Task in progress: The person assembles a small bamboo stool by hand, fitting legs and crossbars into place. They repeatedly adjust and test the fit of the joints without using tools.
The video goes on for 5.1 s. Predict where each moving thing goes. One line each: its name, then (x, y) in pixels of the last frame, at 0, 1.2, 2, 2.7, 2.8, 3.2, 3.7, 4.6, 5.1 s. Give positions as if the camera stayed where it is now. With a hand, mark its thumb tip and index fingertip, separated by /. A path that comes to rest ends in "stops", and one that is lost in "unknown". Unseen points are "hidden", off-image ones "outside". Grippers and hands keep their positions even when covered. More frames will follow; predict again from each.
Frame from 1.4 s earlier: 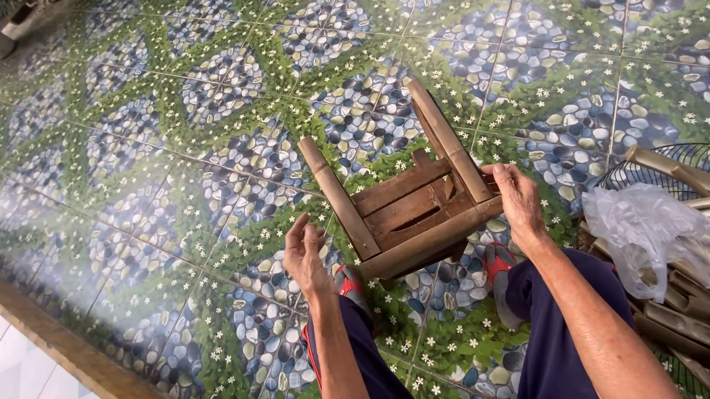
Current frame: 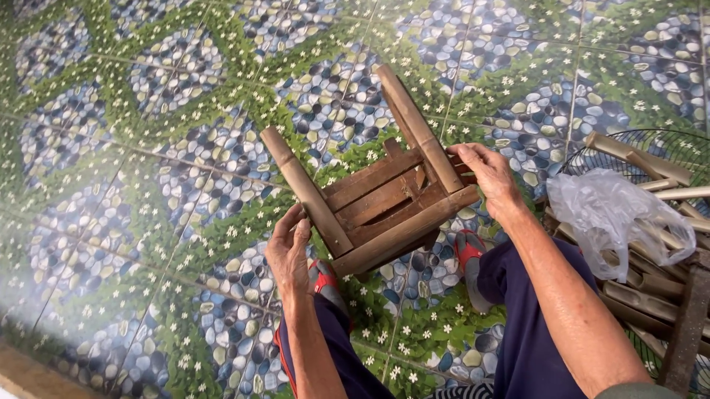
left hand: (306, 221)/(295, 208) (246, 201)/(262, 187) (272, 195)/(265, 185) (311, 200)/(280, 180) (311, 200)/(279, 180) (314, 200)/(281, 181) stops
right hand: (462, 146)/(455, 147) (470, 92)/(447, 99) (443, 111)/(439, 109) (419, 145)/(425, 117) (418, 148)/(426, 116) (415, 151)/(426, 112) (421, 150)/(426, 120) (421, 148)/(425, 118) (397, 135)/(393, 122)

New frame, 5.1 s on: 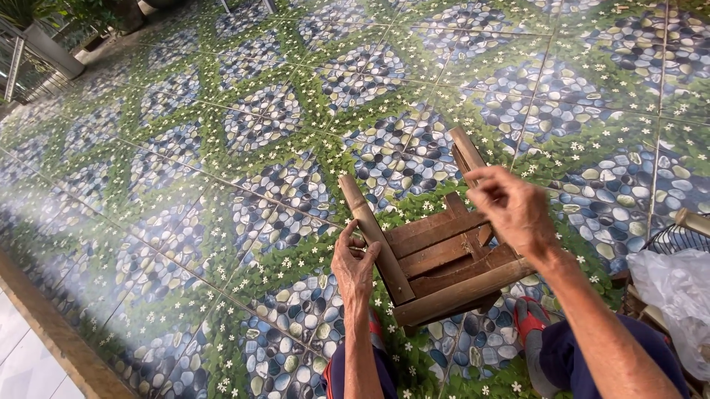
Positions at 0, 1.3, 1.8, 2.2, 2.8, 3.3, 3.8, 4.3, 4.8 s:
small bamboo stool: (440, 248) (442, 237) (439, 236) (439, 236) (439, 234) (440, 235) (424, 250) (436, 246) (436, 246)
left hand: (378, 244)/(354, 223) (371, 246)/(353, 226) (371, 246)/(352, 226) (371, 244)/(351, 224) (371, 244)/(353, 224) (371, 243)/(353, 224) (366, 241)/(350, 224) (361, 242)/(349, 229) (352, 248)/(348, 241)
right hand: (472, 193)/(468, 180) (402, 271)/(390, 252) (402, 268)/(387, 249) (403, 269)/(389, 250) (405, 269)/(389, 251) (403, 270)/(387, 253) (422, 254)/(413, 239) (577, 216)/(572, 212) (554, 208)/(531, 210)

